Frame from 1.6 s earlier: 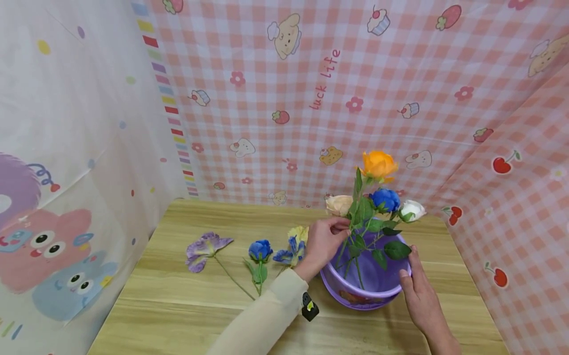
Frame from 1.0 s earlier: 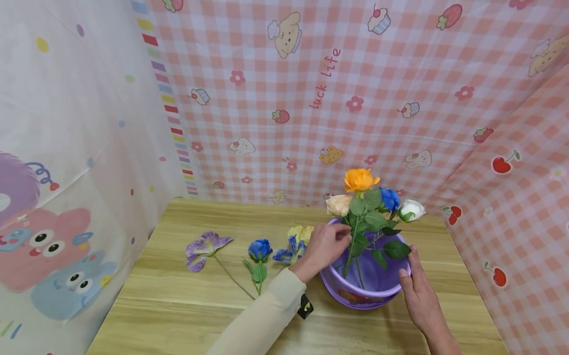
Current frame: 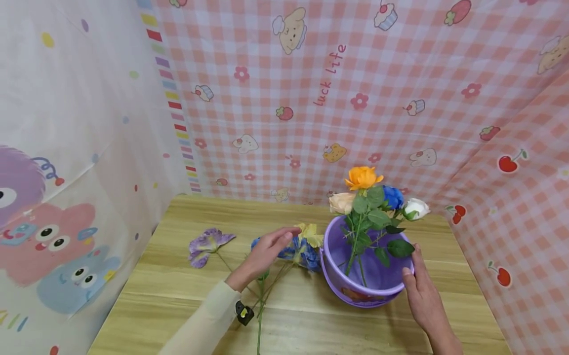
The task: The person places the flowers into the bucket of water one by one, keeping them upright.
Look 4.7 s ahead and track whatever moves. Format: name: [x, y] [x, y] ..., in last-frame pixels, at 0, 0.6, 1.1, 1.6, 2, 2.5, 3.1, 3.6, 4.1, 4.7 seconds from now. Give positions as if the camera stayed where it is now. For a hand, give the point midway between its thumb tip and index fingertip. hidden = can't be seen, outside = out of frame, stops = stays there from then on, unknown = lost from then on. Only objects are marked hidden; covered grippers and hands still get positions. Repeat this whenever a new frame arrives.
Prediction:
yellow iris: [309, 236] [309, 236] [309, 236] [309, 236] [306, 235] [300, 223] [293, 199] [312, 186] [355, 175] [402, 163]
left hand: [295, 229] [278, 245] [273, 257] [274, 258] [278, 265] [274, 264] [275, 250] [285, 242] [311, 233] [346, 223]

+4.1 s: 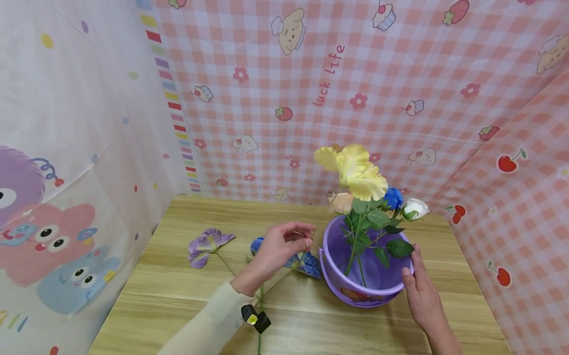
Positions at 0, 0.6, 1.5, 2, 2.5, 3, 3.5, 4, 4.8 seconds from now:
yellow iris: [353, 175] [400, 163] [424, 206] [424, 219] [416, 235] stops
left hand: [310, 234] [345, 223] [359, 240] [357, 241] [353, 240] [322, 233] [302, 230] [286, 234] [270, 240]
right hand: [402, 253] [402, 253] [403, 253] [402, 252] [402, 256] [400, 258] [416, 261] [403, 259] [357, 272]

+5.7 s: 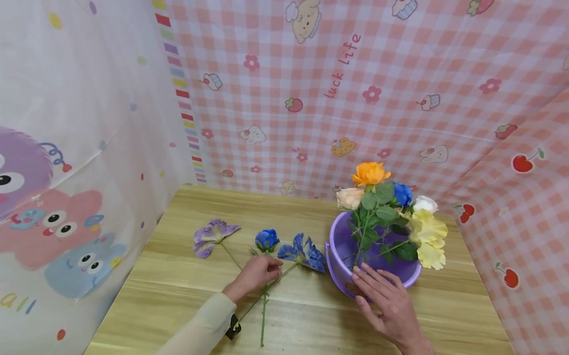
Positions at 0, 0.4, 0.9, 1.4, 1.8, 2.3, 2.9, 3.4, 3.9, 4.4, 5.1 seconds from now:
blue iris: [302, 254] [302, 254] [303, 251] [298, 236] [296, 229] [291, 217] [298, 197] [318, 181] [345, 168] [373, 166] [418, 171]
left hand: [281, 264] [280, 272] [280, 267] [274, 255] [273, 251] [270, 243] [279, 227] [297, 214] [319, 206] [342, 202] [378, 205]
right hand: [351, 281] [351, 282] [355, 282] [392, 270] [402, 266] stops

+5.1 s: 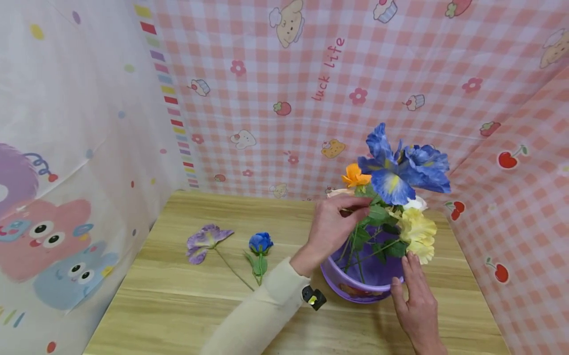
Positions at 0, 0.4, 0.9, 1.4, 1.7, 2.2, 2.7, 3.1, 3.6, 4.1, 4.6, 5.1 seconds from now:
blue iris: [401, 171] [409, 193] [401, 223] [396, 236] stops
left hand: [366, 205] [371, 216] [365, 235] [362, 234] [345, 231] [292, 228] [254, 234] [234, 244] [215, 257] [214, 254] [241, 260] [260, 278]

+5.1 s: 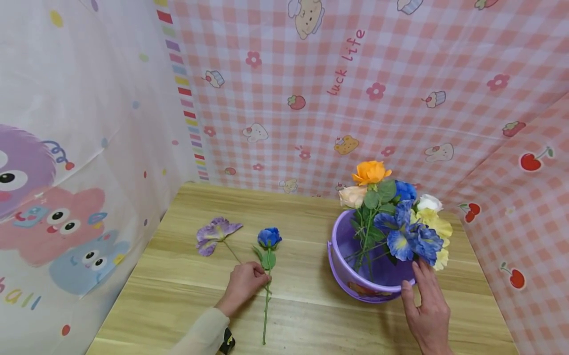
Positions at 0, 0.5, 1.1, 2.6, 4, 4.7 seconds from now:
blue rose: [269, 242] [287, 241] [293, 242] [301, 211] [342, 149] [368, 149]
left hand: [268, 273] [261, 273] [267, 269] [285, 246] [330, 201] [351, 200]

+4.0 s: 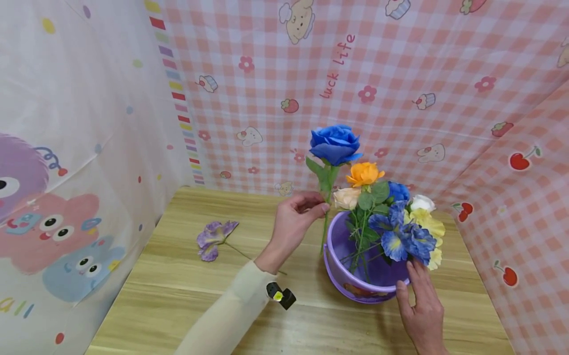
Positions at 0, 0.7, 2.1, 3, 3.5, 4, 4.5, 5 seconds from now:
blue rose: [334, 151] [360, 151] [383, 207] stops
purple iris: [215, 239] [215, 239] [215, 239] [215, 239] [215, 239] [220, 232] [233, 223] [242, 220]
left hand: [324, 203] [344, 201] [301, 229] [241, 246] [242, 248] [257, 242] [252, 248] [249, 248]

